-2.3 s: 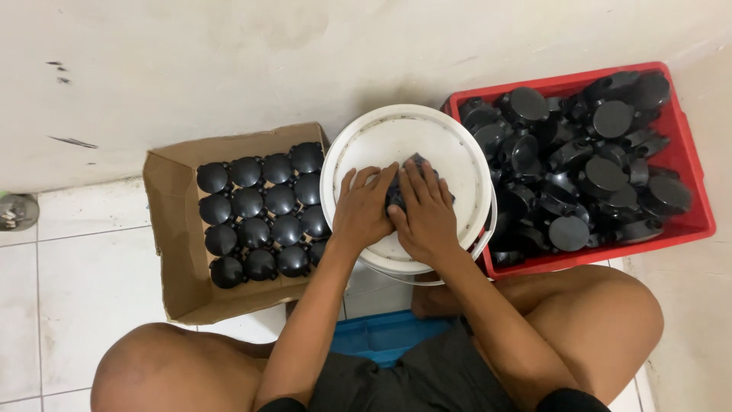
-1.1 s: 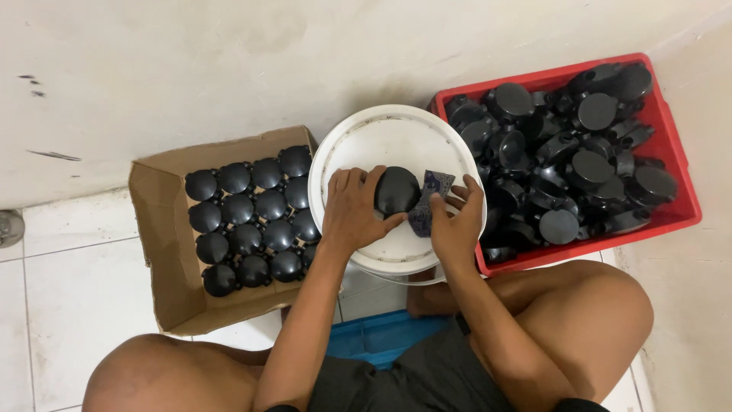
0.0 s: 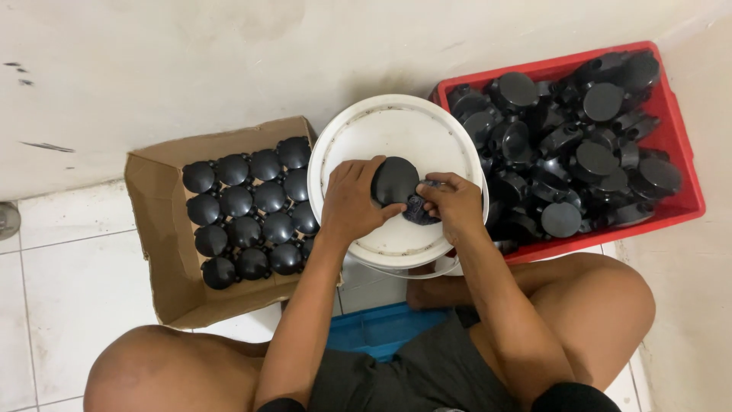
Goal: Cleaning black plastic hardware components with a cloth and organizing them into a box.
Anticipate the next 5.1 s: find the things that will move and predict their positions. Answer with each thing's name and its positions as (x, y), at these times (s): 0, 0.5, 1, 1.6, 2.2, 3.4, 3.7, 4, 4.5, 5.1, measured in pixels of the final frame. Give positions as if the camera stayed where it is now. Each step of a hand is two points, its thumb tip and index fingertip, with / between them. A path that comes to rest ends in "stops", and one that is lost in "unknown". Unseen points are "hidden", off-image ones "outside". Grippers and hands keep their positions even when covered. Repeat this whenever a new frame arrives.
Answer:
round black plastic component: (395, 182) (388, 186) (399, 181) (400, 179) (398, 182) (377, 188) stops
dark patterned cloth: (421, 207) (407, 181) (400, 192) (400, 185) (422, 194) (441, 186) (420, 216) (414, 218) (413, 211) (414, 212)
left hand: (405, 208)/(384, 159) (383, 188)/(387, 170) (387, 206)/(376, 142) (388, 202)/(375, 142) (409, 207)/(394, 167) (398, 211)/(362, 174) (392, 205)/(367, 166) (396, 206)/(366, 167) (393, 200)/(364, 167) (393, 195)/(366, 169)
right hand: (418, 188)/(428, 177) (391, 223)/(385, 191) (392, 228)/(376, 210) (382, 223)/(378, 209) (409, 206)/(428, 183) (444, 189)/(458, 159) (421, 210)/(426, 198) (417, 210)/(420, 181) (405, 209)/(412, 183) (402, 212)/(409, 190)

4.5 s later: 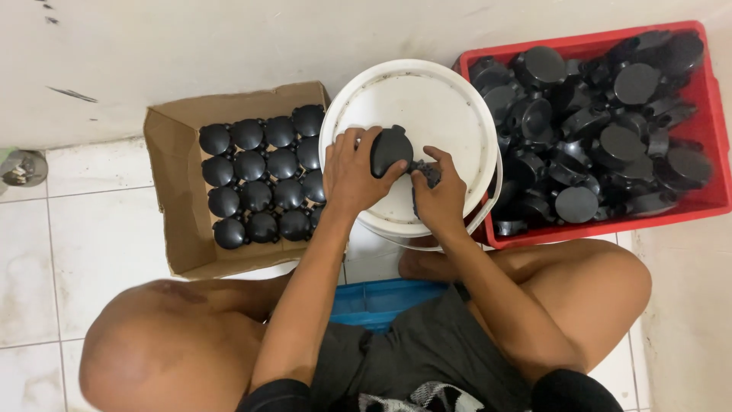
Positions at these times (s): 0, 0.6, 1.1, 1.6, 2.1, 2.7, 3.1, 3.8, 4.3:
left hand: (406, 164)/(379, 128) (407, 159)/(381, 131) (405, 160)/(382, 131) (402, 160)/(380, 131) (400, 158)/(381, 129) (398, 177)/(379, 136) (400, 181)/(384, 133) (405, 179)/(394, 131) (405, 180)/(395, 133)

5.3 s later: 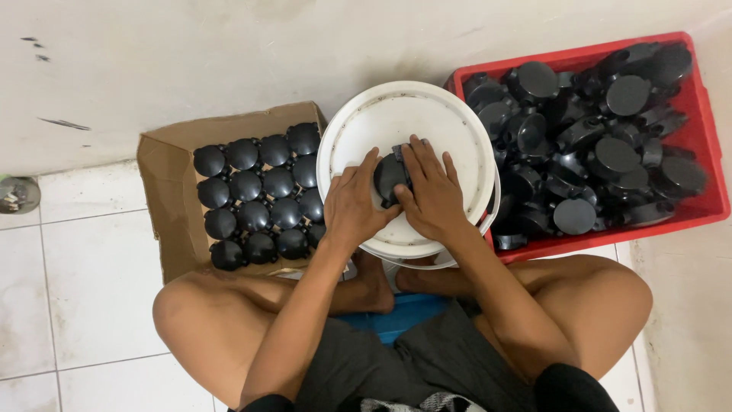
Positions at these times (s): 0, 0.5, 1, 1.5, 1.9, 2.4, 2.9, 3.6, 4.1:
dark patterned cloth: (403, 157) (417, 153) (432, 194) (430, 201) (426, 203) (420, 215) (426, 216) (419, 215) (439, 203)
left hand: (399, 205)/(373, 148) (396, 205)/(372, 148) (404, 207)/(393, 163) (405, 205)/(398, 171) (405, 202)/(394, 173) (407, 203)/(392, 174) (407, 200)/(385, 172) (402, 207)/(385, 173) (403, 204)/(395, 159)
right hand: (399, 181)/(403, 146) (393, 187)/(396, 153) (431, 200)/(433, 180) (429, 201)/(432, 188) (425, 204)/(427, 186) (424, 210)/(421, 196) (438, 212)/(431, 202) (417, 193)/(416, 202) (420, 194)/(426, 203)

